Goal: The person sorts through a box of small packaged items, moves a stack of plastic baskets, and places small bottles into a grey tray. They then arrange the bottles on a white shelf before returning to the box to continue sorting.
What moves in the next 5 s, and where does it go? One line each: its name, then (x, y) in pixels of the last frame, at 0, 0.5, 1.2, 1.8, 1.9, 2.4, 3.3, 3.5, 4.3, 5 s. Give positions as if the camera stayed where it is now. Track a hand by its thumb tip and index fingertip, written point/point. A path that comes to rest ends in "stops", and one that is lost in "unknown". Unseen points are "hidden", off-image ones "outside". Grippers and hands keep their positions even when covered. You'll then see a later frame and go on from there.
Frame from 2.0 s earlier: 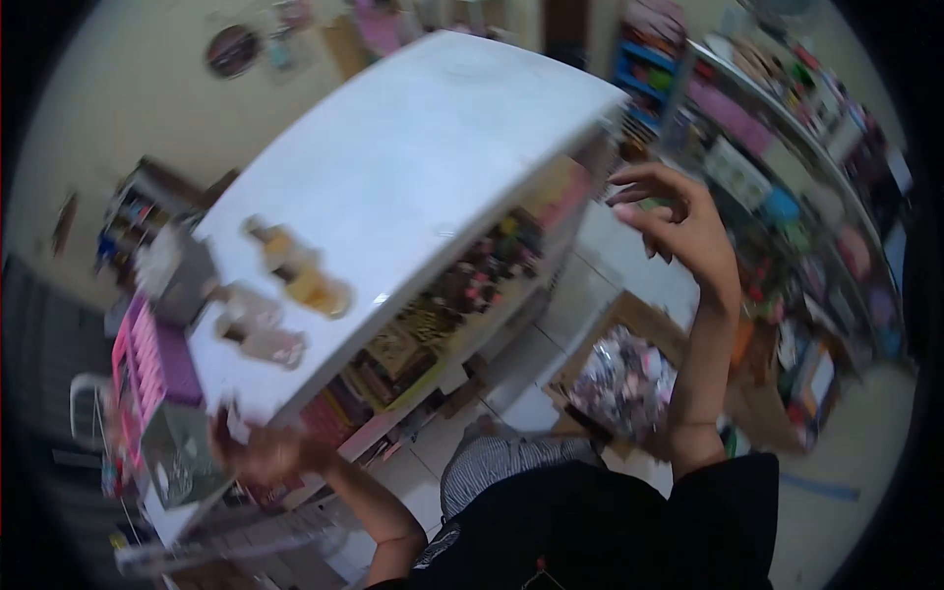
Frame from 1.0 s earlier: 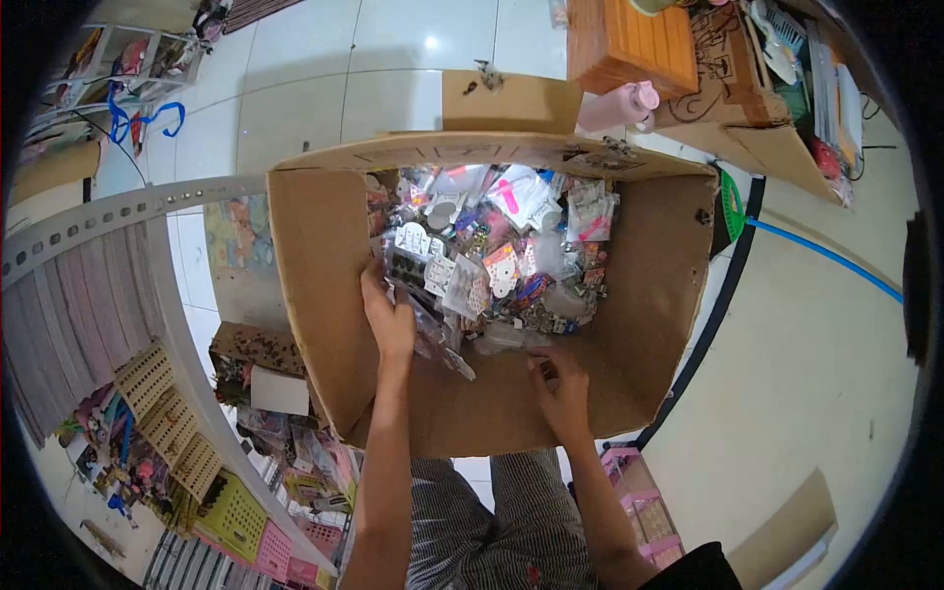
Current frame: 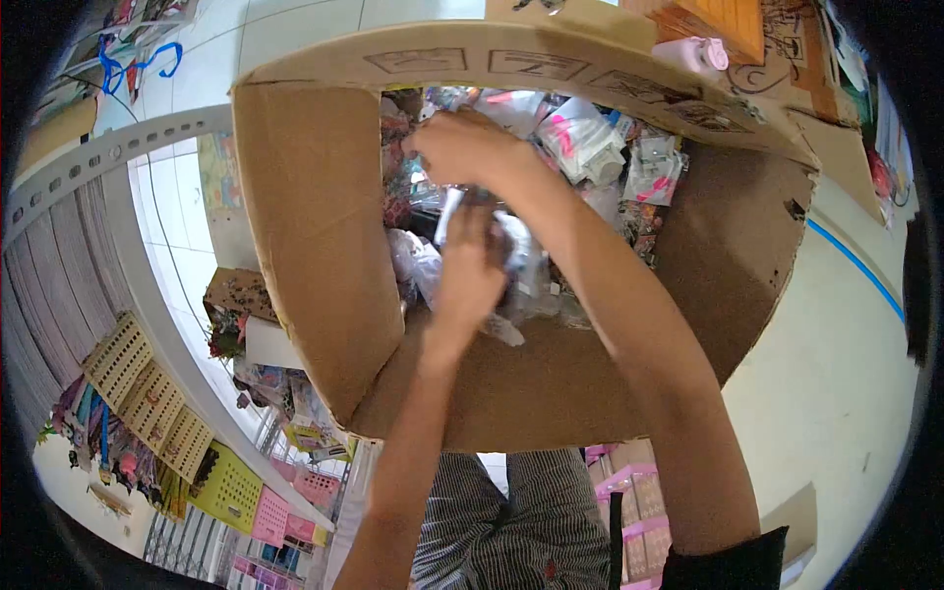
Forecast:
clear perfume bottle with black label: hidden (446, 230) (450, 223) (349, 335) (341, 363) (338, 435) hidden hidden hidden hidden
left hand: (497, 232)/(491, 199) (506, 314)/(518, 288) (449, 235)/(447, 210) (309, 341)/(301, 303) (295, 369)/(297, 333) (286, 418)/(312, 397) unknown
right hand: (442, 171)/(413, 158) (509, 218)/(471, 209) (475, 296)/(465, 284) (576, 266)/(569, 255) (551, 224)/(541, 213) (538, 189)/(530, 175) unknown

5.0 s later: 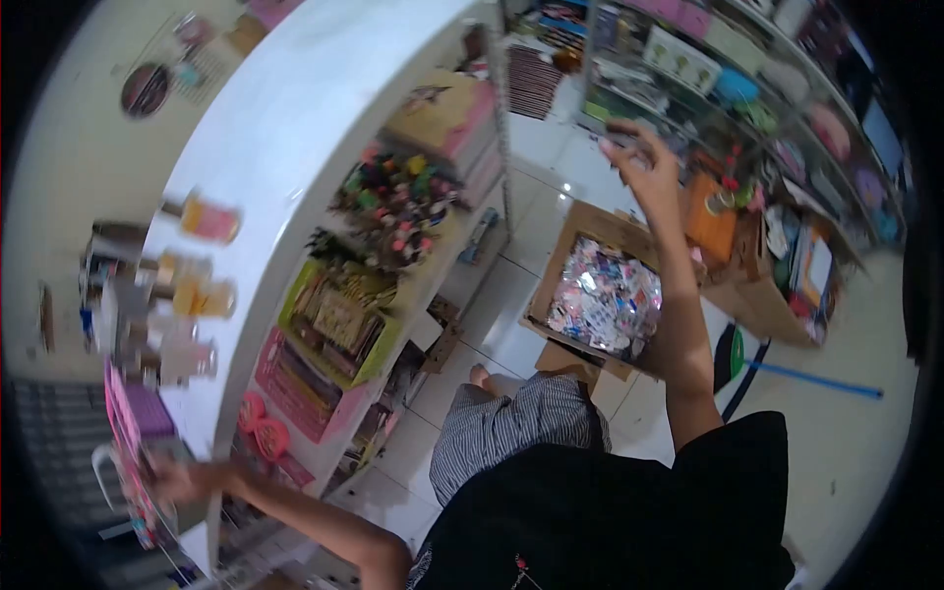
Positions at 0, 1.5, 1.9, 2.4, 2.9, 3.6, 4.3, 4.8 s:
clear perfume bottle with red label: hidden (578, 301) (616, 307) (609, 303) (623, 285) (223, 222) stops
clear perfume bottle with black label: hidden (539, 314) (561, 322) (593, 303) (533, 331) (169, 471) (168, 412) hidden
left hand: (149, 444)/(135, 458) (544, 301)/(544, 306) (555, 309)/(549, 313) (603, 305)/(592, 302) (544, 335)/(529, 327) (175, 461)/(162, 468) (180, 402)/(156, 413) (420, 352)/(400, 341)
right hand: (599, 150)/(607, 130) (578, 307)/(586, 296) (614, 310)/(622, 305) (609, 311)/(617, 297) (619, 285)/(624, 274) (216, 260)/(215, 204) (229, 233)/(233, 164) (626, 305)/(634, 298)

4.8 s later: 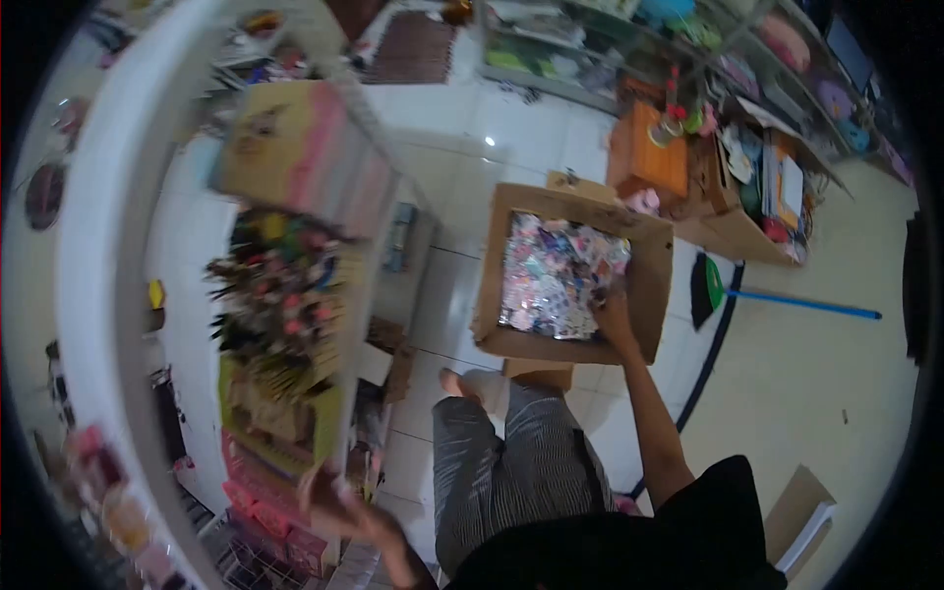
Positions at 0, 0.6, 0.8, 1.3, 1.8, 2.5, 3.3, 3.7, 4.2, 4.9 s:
dark perfume bottle with gold cap: hidden hidden hidden hidden (588, 236) (589, 236) (567, 294) (563, 328) hidden (41, 374)
perfume bottle with orange label: hidden hidden hidden hidden hidden hidden hidden (614, 281) (404, 249) (53, 391)
left hand: (348, 490)/(322, 481) (519, 281)/(483, 296) (506, 284)/(476, 293) (511, 278)/(503, 289) (562, 253)/(563, 245) (585, 252)/(573, 236) (561, 292)/(560, 299) (554, 329)/(552, 332) unknown
right hand: (588, 298)/(596, 286) (578, 295)/(610, 280) (570, 296)/(600, 280) (578, 266)/(586, 258) (535, 290)/(540, 275) (588, 267)/(605, 246) (611, 248)/(611, 242) (611, 286)/(617, 267) (370, 340)/(368, 227) (68, 439)/(38, 380)

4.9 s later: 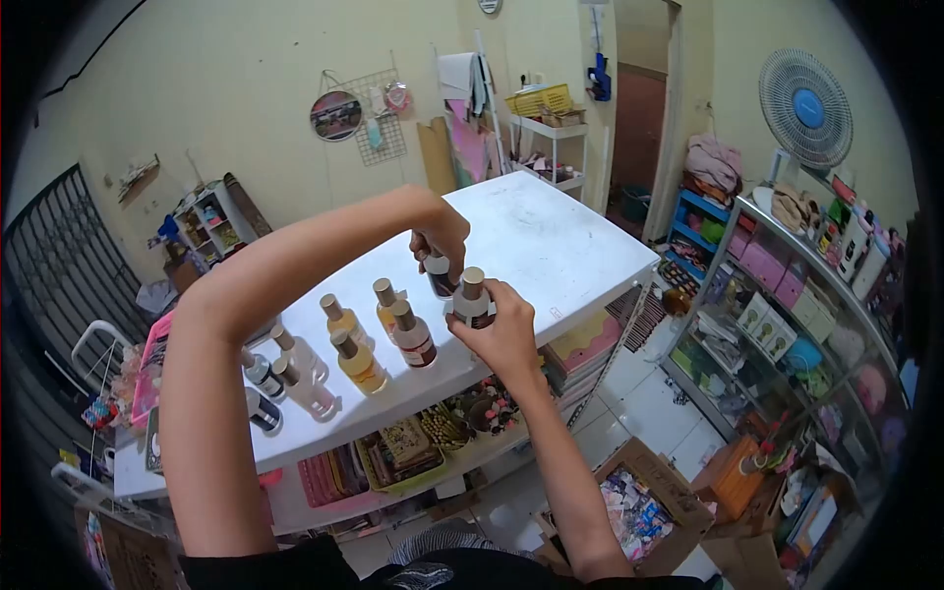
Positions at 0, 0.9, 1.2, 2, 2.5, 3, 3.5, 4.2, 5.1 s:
left hand: (451, 283)/(428, 266) (466, 202)/(449, 194) (745, 434)/(742, 421) (604, 503)/(583, 496) (587, 496)/(569, 498) (589, 496)/(575, 506) (595, 496)/(583, 509) (607, 503)/(597, 518) (591, 495)/(590, 497)
right hand: (454, 318)/(477, 286) (589, 345)/(625, 315) (731, 510)/(731, 512) (618, 518)/(632, 525) (646, 537)/(652, 538) (637, 541)/(636, 543) (618, 522)/(629, 519) (620, 532)/(624, 526) (604, 496)/(606, 481)

